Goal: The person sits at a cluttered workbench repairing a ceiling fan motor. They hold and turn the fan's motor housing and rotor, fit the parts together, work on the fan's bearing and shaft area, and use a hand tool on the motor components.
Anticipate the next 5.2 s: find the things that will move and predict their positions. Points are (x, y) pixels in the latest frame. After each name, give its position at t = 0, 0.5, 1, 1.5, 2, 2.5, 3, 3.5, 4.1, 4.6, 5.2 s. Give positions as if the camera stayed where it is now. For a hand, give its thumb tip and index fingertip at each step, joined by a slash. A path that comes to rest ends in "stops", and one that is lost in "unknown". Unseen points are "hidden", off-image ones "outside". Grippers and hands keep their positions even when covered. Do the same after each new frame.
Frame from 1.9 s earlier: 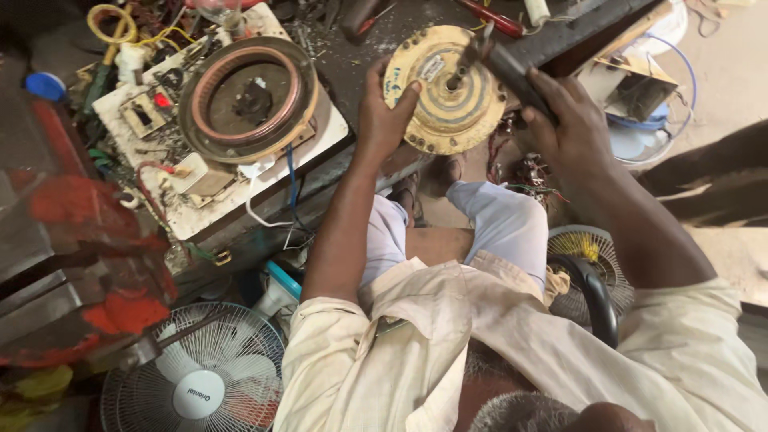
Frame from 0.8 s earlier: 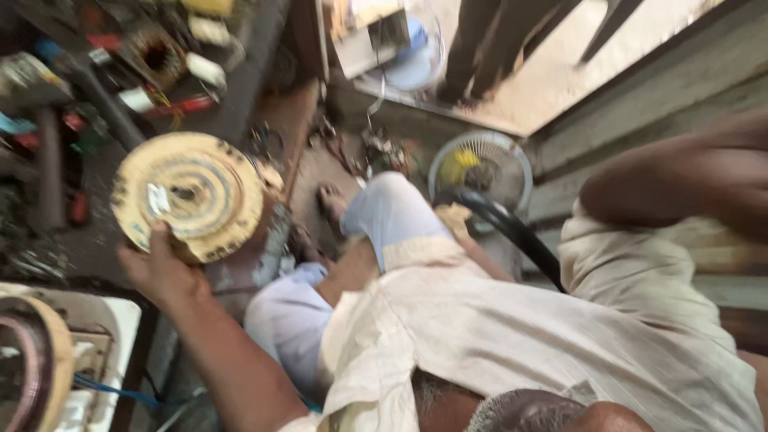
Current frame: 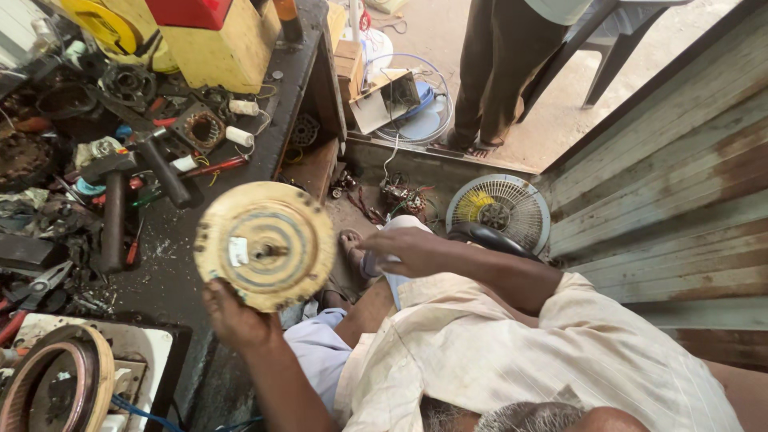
cream round fan motor cover: (264, 246) (357, 274) (355, 275) (348, 222) (355, 218) (357, 206) (365, 198) (371, 193) (384, 189) (379, 180) (382, 197)
steel fan shaft: (271, 251) (348, 296) (318, 272) (318, 208) hidden hidden hidden (349, 160) (362, 152) (351, 162) (339, 175)
left hand: (211, 283)/(215, 267) (292, 289)/(300, 267) (292, 277)/(312, 258) (354, 273)/(329, 247) (362, 252)/(361, 235) (373, 244)/(366, 221) (389, 230)/(388, 204) (302, 274)/(281, 261) (331, 282)/(318, 269) (328, 276)/(315, 263) (388, 235)/(369, 208)
right hand: (383, 268)/(360, 245) (377, 281)/(361, 272) (371, 280)/(355, 272) (353, 236)/(346, 236) (361, 237)/(351, 227) (364, 233)/(358, 214) (369, 242)/(360, 230) (377, 208)/(373, 210) (388, 204)/(386, 204) (382, 214)/(377, 202) (385, 215)/(370, 204)

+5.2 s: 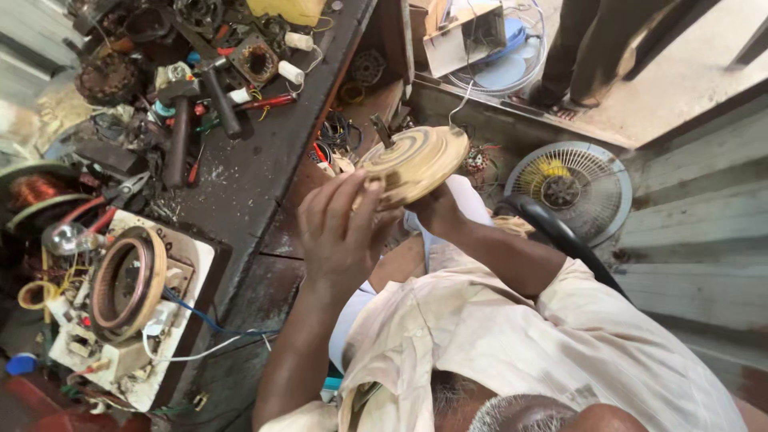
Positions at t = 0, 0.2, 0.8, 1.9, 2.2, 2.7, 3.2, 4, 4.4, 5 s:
cream round fan motor cover: (412, 166) (411, 159) (416, 151) (403, 165) (402, 166) (415, 156) (398, 179) (273, 199) (259, 226) (308, 176)
steel fan shaft: (382, 131) (385, 126) (400, 103) (398, 118) (396, 118) (401, 107) (374, 150) (198, 158) (186, 196) (271, 166)
left hand: (394, 213)/(373, 185) (411, 204)/(396, 179) (348, 209)/(336, 195) (363, 255)/(357, 247) (359, 248)/(351, 238) (358, 241)/(346, 230) (351, 263)/(304, 238) (290, 327)/(274, 319) (297, 323)/(288, 313) (334, 302)/(324, 293)
right hand: (421, 180)/(410, 165) (440, 166)/(420, 157) (445, 150)/(416, 145) (434, 162)/(430, 172) (432, 164)/(430, 175) (427, 177)/(429, 159) (409, 204)/(402, 185) (315, 216)/(299, 200) (293, 241)/(278, 233) (348, 202)/(334, 180)

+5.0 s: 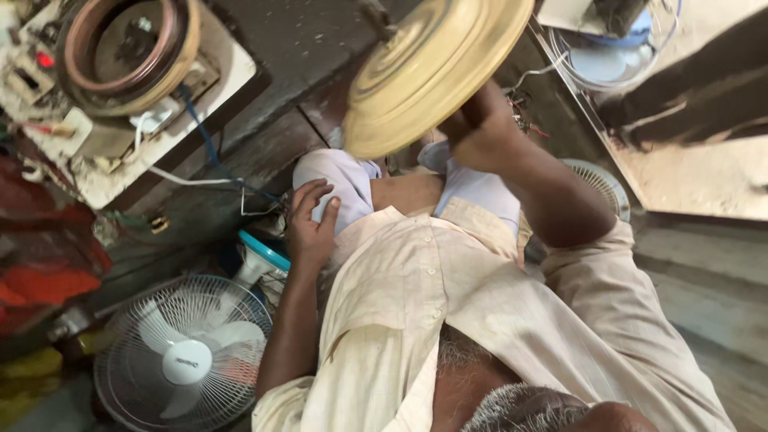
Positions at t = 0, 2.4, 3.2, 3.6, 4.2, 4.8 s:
cream round fan motor cover: (438, 66) (321, 27) (321, 27) (321, 27) (321, 27) outside
steel fan shaft: (376, 17) (397, 100) (357, 173) (370, 153) (409, 147) outside
left hand: (336, 200)/(330, 186) (362, 165)/(347, 138) (331, 188)/(328, 173) (343, 170)/(339, 155) (374, 158)/(341, 119) (354, 87)/(349, 65)
right hand: (432, 117)/(433, 82) (432, 65)/(421, 64) (531, 77)/(549, 38) (528, 136)/(555, 79) (439, 144)/(427, 128) outside

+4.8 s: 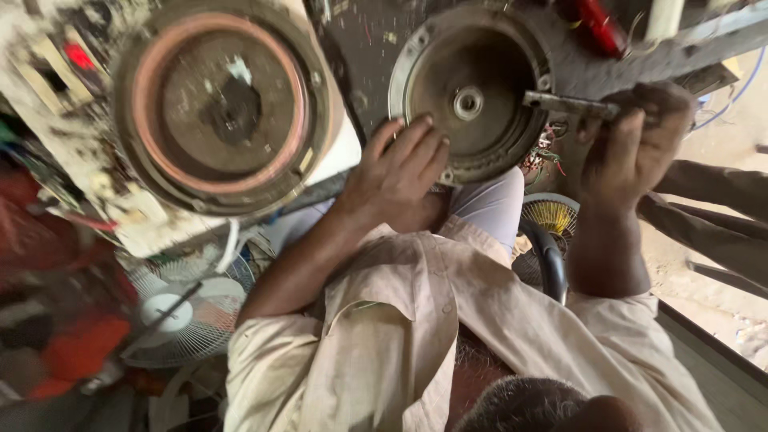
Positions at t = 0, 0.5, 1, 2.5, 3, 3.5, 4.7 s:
cream round fan motor cover: (470, 96) (477, 135) (470, 86) (461, 85) (473, 102) (473, 99) (469, 95)
steel fan shaft: (576, 107) (673, 108) (611, 177) hidden (478, 53) (486, 54) (485, 54)
left hand: (438, 164)/(442, 139) (438, 183)/(444, 160) (415, 67)/(422, 46) (468, 72)/(475, 43) (471, 71)/(467, 32) (481, 70)/(480, 32) (480, 72)/(478, 40)
right hand: (632, 121)/(634, 102) (718, 137)/(707, 118) (637, 189)/(669, 177) (478, 40)/(506, 7) unknown

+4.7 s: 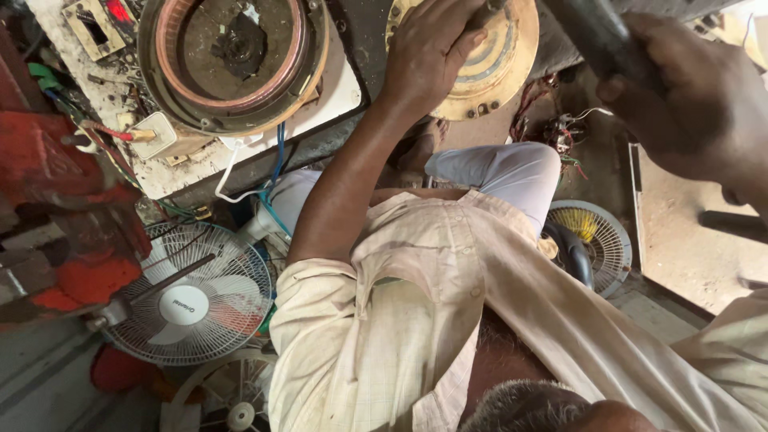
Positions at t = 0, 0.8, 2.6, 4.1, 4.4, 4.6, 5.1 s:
cream round fan motor cover: (470, 50) (455, 30) (460, 46) (460, 46) (460, 46) (461, 28) (461, 29)
steel fan shaft: (485, 12) (466, 4) hidden hidden hidden hidden hidden
black-handled hammer: (600, 42) outside outside outside hidden hidden hidden
left hand: (481, 31)/outside (465, 24)/outside unknown
right hand: (621, 85)/(631, 48) outside (540, 5)/outside outside outside outside outside

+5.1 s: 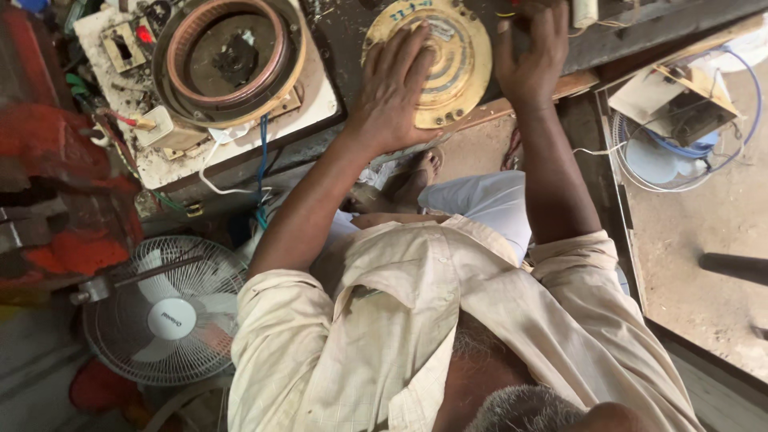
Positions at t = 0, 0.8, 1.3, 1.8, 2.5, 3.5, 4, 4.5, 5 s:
cream round fan motor cover: (430, 62) (374, 60) (383, 57) (436, 47) (433, 60) stops
left hand: (438, 134)/(430, 49) (346, 103)/(351, 53) (337, 76)/(363, 46) (431, 122)/(401, 34) (435, 134)/(427, 62) (438, 136)/(433, 70) (437, 139)/(431, 73) (446, 140)/(431, 73) (445, 140)/(430, 72)
right hand: (507, 24)/(519, 12) (501, 49)/(510, 35) (505, 44)/(514, 26) (510, 19)/(521, 2) (523, 11)/outside unknown

